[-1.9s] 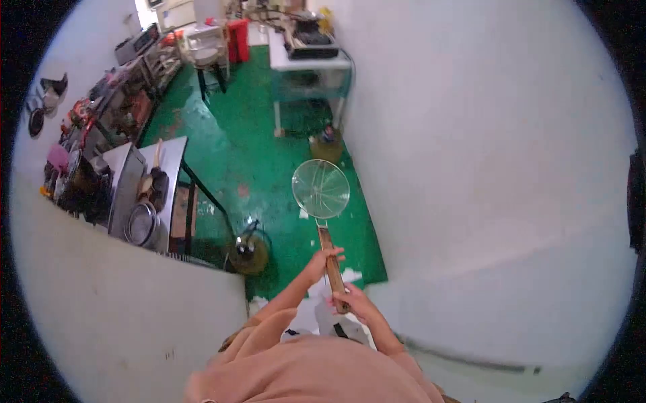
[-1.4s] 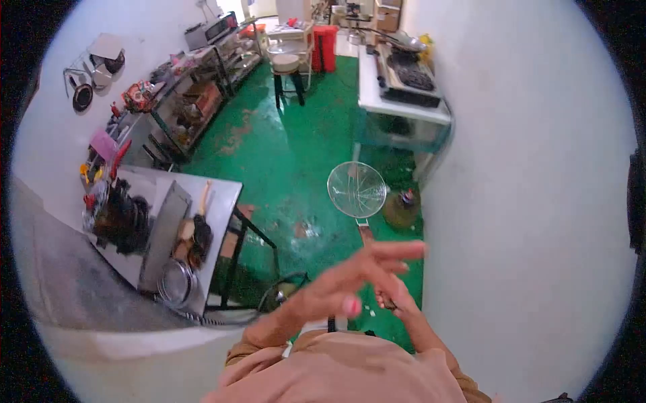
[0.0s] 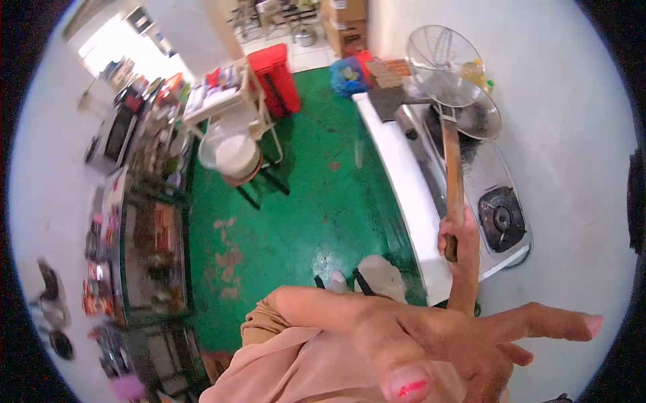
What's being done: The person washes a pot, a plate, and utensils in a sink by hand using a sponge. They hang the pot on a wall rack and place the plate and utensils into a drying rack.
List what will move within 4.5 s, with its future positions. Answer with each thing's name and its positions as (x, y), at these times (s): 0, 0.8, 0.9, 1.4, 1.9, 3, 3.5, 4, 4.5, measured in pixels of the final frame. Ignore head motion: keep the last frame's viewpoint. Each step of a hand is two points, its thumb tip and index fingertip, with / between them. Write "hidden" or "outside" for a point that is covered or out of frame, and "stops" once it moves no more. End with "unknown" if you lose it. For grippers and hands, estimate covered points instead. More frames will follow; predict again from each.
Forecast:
wire skimmer with wooden handle: (448, 113) (480, 112) (480, 113) (475, 120) (461, 122) (454, 113) hidden hidden hidden
metal spatula with dark handle: (419, 101) (419, 101) (419, 101) (419, 101) (433, 100) hidden hidden hidden hidden
left hand: (387, 353)/(553, 333) (366, 7)/(405, 1) outside (404, 26)/(411, 34) (419, 101)/(423, 105) (373, 185)/(375, 184) (391, 309)/(391, 307) outside outside
right hand: (447, 223)/(450, 209) (444, 117)/(448, 121) (441, 115)/(446, 118) (427, 112)/(435, 118) (410, 105)/(420, 112) (359, 270)/(366, 280) (405, 370)/(410, 373) (317, 388)/(313, 386) outside

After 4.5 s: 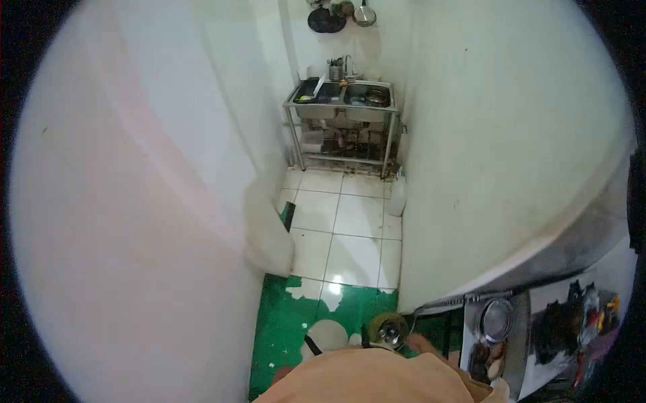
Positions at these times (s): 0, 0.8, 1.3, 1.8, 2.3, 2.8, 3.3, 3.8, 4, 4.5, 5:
steel saucepan with black handle: (376, 98) (376, 98) (376, 98) (376, 98) (376, 98) (376, 98) (375, 101) (375, 103) (368, 96) (360, 86) (359, 86)
left hand: (291, 362)/(292, 362) (321, 138)/(321, 139) (349, 95)/(350, 96) (358, 103)/(358, 103) (364, 104)/(364, 106) (365, 117)/(363, 120) (365, 112)/(365, 115) (372, 91)/(376, 96) (374, 94)/(377, 98) (363, 89)/(362, 90) (362, 88)/(361, 89)
right hand: (408, 341)/(410, 341) (403, 242)/(404, 245) (374, 97)/(376, 100) (370, 113)/(372, 115) (372, 117)/(373, 117) (365, 116)/(369, 118) (378, 106)/(381, 106) (377, 108)/(380, 109) (374, 104)/(376, 106) (377, 80)/(378, 81) (372, 79)/(373, 79)

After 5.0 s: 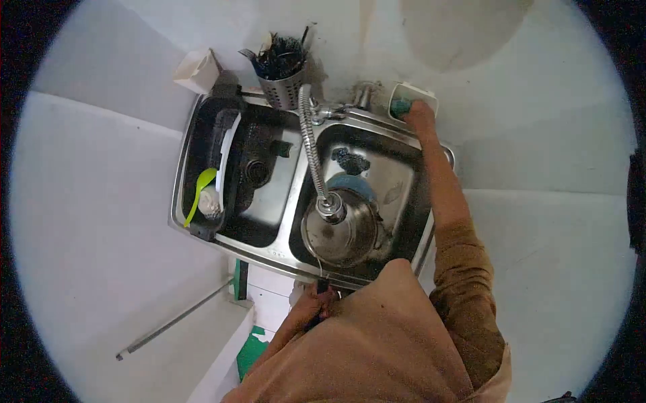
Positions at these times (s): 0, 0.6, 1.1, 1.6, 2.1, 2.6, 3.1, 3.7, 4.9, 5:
steel saucepan with black handle: (339, 230) (341, 227) (340, 226) (348, 220) (346, 221) (345, 222) (344, 222) (355, 227) stops
green scouring sponge: (402, 107) (384, 180) (397, 185) stops
steel wool scrubber: (350, 161) (350, 161) (345, 156) (409, 106) (398, 109) (400, 106) (397, 109) (367, 208) (355, 207) (357, 222)
right hand: (409, 111)/(411, 109) (391, 176)/(399, 162) (352, 169)/(350, 150) (421, 118)/(421, 100) (403, 111)/(397, 102) (405, 109)/(406, 103) (396, 110)/(397, 106) (377, 216)/(373, 197) (363, 225)/(362, 216) (355, 223)/(356, 216)

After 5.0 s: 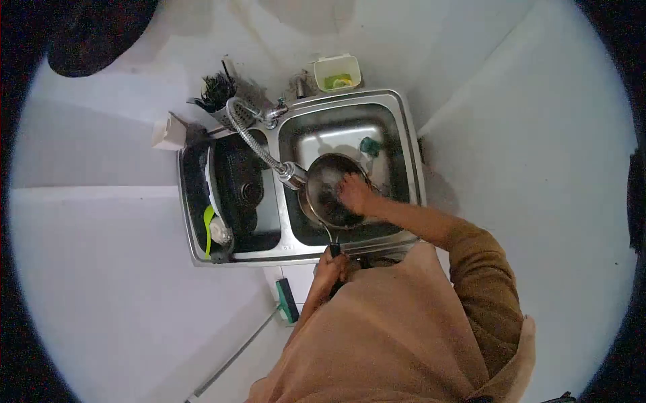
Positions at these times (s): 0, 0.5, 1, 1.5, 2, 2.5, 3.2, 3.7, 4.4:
steel wool scrubber: (341, 189) (328, 206) (334, 217) (325, 211) (327, 216) (325, 201) (325, 169) (360, 168) (350, 205)
left hand: (344, 253)/(343, 253) (352, 260)/(350, 256) (347, 262)/(344, 261) (349, 257)/(346, 256) (351, 258)/(349, 259) (351, 258)/(348, 257) (356, 259)/(355, 258) (348, 253)/(345, 254) (357, 255)/(355, 251)
right hand: (338, 189)/(336, 184) (328, 210)/(320, 200) (347, 219)/(334, 213) (329, 220)/(319, 215) (343, 220)/(335, 209) (323, 207)/(321, 189) (332, 178)/(322, 166) (360, 178)/(355, 161) (355, 213)/(348, 211)

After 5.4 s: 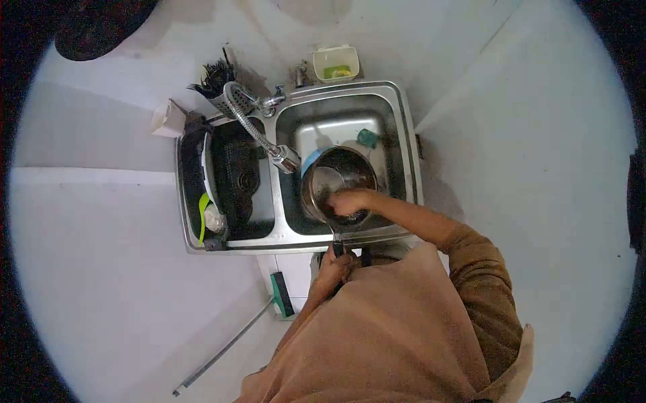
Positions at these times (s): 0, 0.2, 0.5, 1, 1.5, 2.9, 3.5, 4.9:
steel wool scrubber: (330, 207) (326, 178) (333, 208) (344, 212) (343, 169) (315, 191) (330, 158) hidden
left hand: (351, 256)/(348, 249) (350, 258)/(349, 250) (353, 252)/(351, 247) (361, 250)/(351, 242) (355, 248)/(351, 241) (347, 246)/(347, 239) (348, 245)/(348, 239) (343, 243)/(339, 244)
right hand: (345, 214)/(344, 209) (330, 189)/(329, 180) (342, 213)/(339, 208) (344, 209)/(344, 208) (352, 189)/(354, 184) (309, 198)/(304, 188) (345, 170)/(337, 164) (321, 205)/(311, 191)

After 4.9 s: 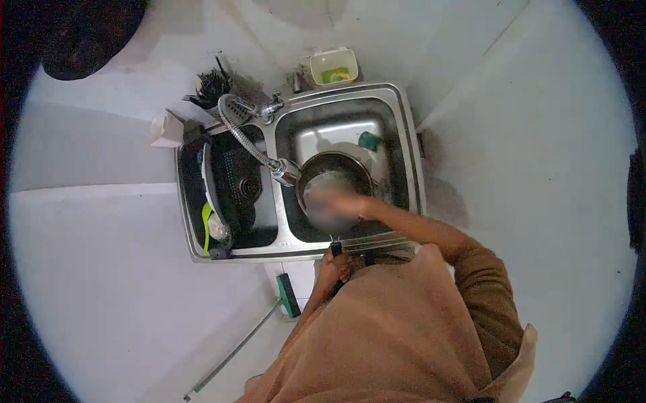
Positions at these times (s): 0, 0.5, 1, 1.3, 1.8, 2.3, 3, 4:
steel saucepan with black handle: (335, 189) (337, 190) (341, 190) (342, 190) (336, 188) (334, 191) (350, 207) (332, 203)
steel wool scrubber: hidden (329, 177) (337, 178) (330, 209) (338, 190) (348, 164) (325, 174) (316, 181)
left hand: (346, 251)/(342, 251) (350, 252)/(351, 246) (356, 255)/(352, 244) (356, 254)/(355, 246) (348, 252)/(339, 241) (311, 244)/(303, 226) (303, 244)/(304, 230) (292, 244)/(290, 233)
right hand: (323, 215)/(313, 201) (340, 187)/(334, 176) (338, 190)/(338, 180) (335, 216)/(335, 212) (346, 207)/(340, 196) (358, 176)/(355, 158) (321, 173)/(319, 169) (324, 181)/(319, 170)

